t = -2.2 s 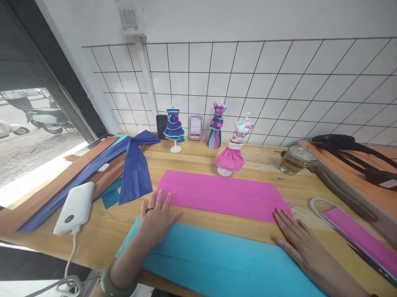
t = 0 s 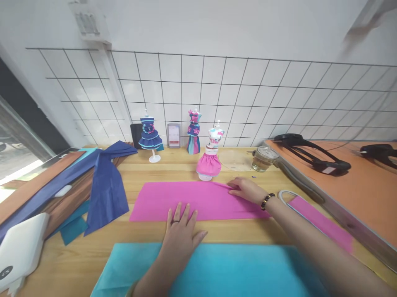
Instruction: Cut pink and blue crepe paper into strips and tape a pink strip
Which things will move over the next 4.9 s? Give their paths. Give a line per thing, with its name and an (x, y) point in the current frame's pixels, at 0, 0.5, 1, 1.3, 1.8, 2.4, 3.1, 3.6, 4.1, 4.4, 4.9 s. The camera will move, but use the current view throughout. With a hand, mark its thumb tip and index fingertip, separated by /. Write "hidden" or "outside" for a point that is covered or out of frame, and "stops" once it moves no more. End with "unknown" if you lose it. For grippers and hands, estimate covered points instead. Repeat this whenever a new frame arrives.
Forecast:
large pink crepe paper sheet: (198, 200) (190, 202) (194, 201) (197, 202) (197, 204) (197, 198) (197, 195) (199, 200) (196, 206) stops
left hand: (204, 231)/(197, 212) (198, 224)/(195, 214) (191, 222)/(194, 215) (189, 220)/(191, 212) (188, 218)/(186, 204) (188, 217)/(187, 204) (204, 223)/(209, 222) (199, 214)/(209, 219) (196, 218)/(203, 213) (196, 224)/(203, 216) (194, 225)/(202, 213)
right hand: (230, 191)/(230, 190) (228, 189)/(230, 192) (228, 191)/(229, 192) (223, 193)/(225, 197) (220, 193)/(220, 205) (219, 190)/(223, 199) (215, 207)/(215, 211) (207, 231)/(207, 235) (243, 221)/(237, 218) (258, 217)/(251, 211) (233, 195)/(231, 193)

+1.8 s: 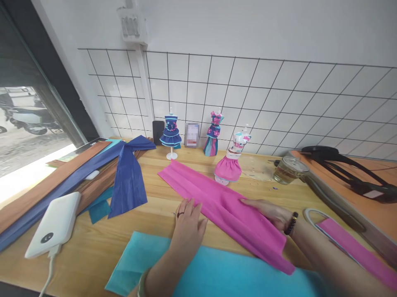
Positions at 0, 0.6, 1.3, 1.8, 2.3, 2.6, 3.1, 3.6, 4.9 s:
large pink crepe paper sheet: (220, 207) (218, 200) (217, 198) (223, 203) (218, 208) (216, 210) (217, 211) (211, 206) (211, 203)
left hand: (203, 219)/(202, 205) (204, 218)/(204, 205) (224, 227)/(227, 227) (218, 217)/(228, 225) (213, 221)/(219, 217) (214, 227)/(220, 220) (211, 227)/(219, 217) (210, 226)/(219, 218) (194, 207)/(202, 204)
right hand: (240, 200)/(238, 212) (238, 197)/(241, 206) (233, 214)/(232, 217) (225, 236)/(224, 240) (266, 234)/(258, 229) (281, 232)/(272, 224) (253, 204)/(250, 202) (232, 196)/(228, 200) (234, 277)/(224, 237)

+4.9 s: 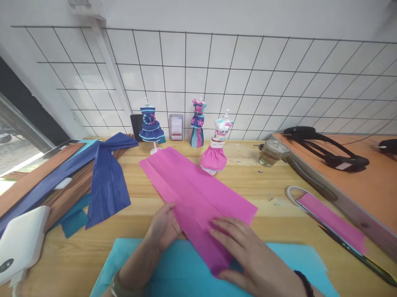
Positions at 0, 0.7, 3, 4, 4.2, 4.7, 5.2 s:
large pink crepe paper sheet: (194, 198) (197, 198) (202, 204) stops
black and yellow thread snips: (359, 256) (359, 256) (274, 292) (257, 273) stops
left hand: (180, 204)/(189, 198) (180, 202)/(188, 197) (193, 215)/(197, 207) (193, 216)/(198, 209) stops
right hand: (221, 269)/(210, 231) (224, 253)/(210, 239) (263, 273)/outside (243, 251)/(238, 271) (242, 250)/(238, 270) (241, 251)/(238, 272) (241, 249)/(240, 269)

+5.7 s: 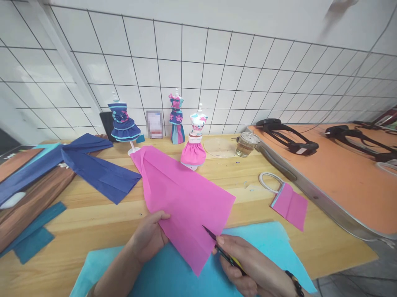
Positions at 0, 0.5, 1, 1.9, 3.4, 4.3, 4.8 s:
large pink crepe paper sheet: (182, 201) (179, 199) (177, 199) stops
black and yellow thread snips: (226, 253) (221, 249) (221, 250) (215, 242) (203, 229) (200, 226) (226, 252)
right hand: (216, 234)/(220, 257) (212, 233)/(224, 261) (211, 233)/(226, 263) (206, 228)/(214, 251) (197, 219)/(210, 246) (196, 220)/(208, 242) (215, 235)/(222, 259)

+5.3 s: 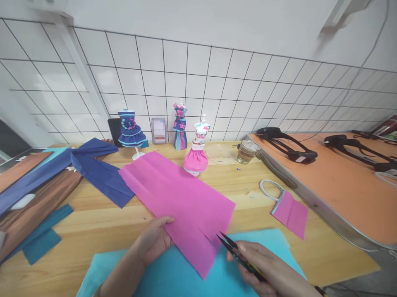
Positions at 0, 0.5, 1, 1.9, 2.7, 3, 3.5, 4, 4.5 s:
black and yellow thread snips: (241, 257) (261, 287) (251, 279) (220, 245) (210, 236) (208, 234) (206, 232) stops
right hand: (236, 241)/(228, 261) (256, 263)/(243, 283) (245, 254)/(233, 267) (211, 226)/(216, 252) (202, 219)/(204, 242) (200, 216)/(202, 240) stops

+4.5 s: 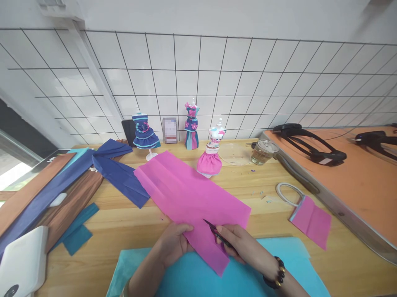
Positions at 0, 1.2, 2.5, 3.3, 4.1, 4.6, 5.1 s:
black and yellow thread snips: (221, 238) (218, 234) (214, 229) stops
right hand: (215, 223)/(219, 244) (213, 220)/(216, 241) (207, 216)/(214, 238) stops

